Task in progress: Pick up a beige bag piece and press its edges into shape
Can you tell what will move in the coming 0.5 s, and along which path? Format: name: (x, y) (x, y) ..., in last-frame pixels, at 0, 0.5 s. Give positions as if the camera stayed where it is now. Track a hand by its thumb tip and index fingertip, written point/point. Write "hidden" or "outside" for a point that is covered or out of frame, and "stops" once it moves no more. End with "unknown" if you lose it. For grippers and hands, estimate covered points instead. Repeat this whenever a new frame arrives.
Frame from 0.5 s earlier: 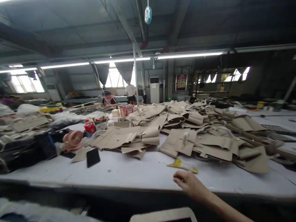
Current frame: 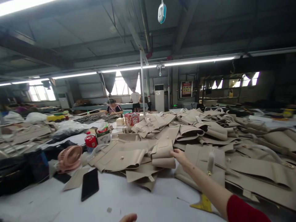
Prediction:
beige bag body: (163, 154) (185, 162)
right hand: (169, 151)/(170, 152) (177, 131)/(176, 134)

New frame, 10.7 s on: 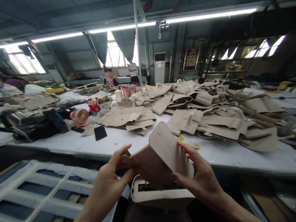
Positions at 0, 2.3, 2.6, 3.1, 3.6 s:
beige bag body: (162, 194) (143, 203) (142, 204) (139, 201) (142, 207)
white oval base panel with brown divider: (164, 154) (161, 180) stops
left hand: (133, 167)/(127, 146) (132, 180)/(141, 176) unknown
right hand: (175, 170)/(179, 144) (161, 184)/(160, 183) (160, 185)/(159, 183) (145, 189)/(143, 188) (149, 189)/(140, 183)

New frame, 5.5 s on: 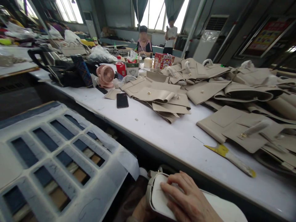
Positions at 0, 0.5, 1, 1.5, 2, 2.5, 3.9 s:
beige bag body: (149, 200) (148, 199) (146, 201) (149, 198) (153, 200) (154, 215) outside
white oval base panel with brown divider: (194, 205) (194, 205) (196, 210) (198, 208) (202, 212) (204, 215) (206, 217)
right hand: (172, 201)/(161, 188) (170, 201)/(158, 184) (171, 206)/(157, 188) (168, 205)/(155, 189) (164, 204)/(160, 192) (163, 203)/(158, 188) (172, 206)/(161, 194)

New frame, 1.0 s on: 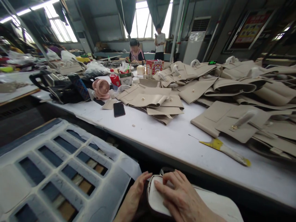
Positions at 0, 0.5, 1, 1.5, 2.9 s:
beige bag body: (146, 200) (149, 197) (152, 198) (154, 212) (156, 219)
white oval base panel with brown divider: (192, 202) (194, 200) (197, 204) (200, 206) (202, 208)
left hand: (146, 182)/(152, 175) (152, 169)/(164, 175) (161, 187)/(164, 179) (161, 176)/(161, 184) (154, 183)/(147, 196)
right hand: (169, 202)/(155, 187) (167, 202)/(154, 187) (162, 200)/(158, 190) (162, 200)/(156, 186) (170, 202)/(159, 192)

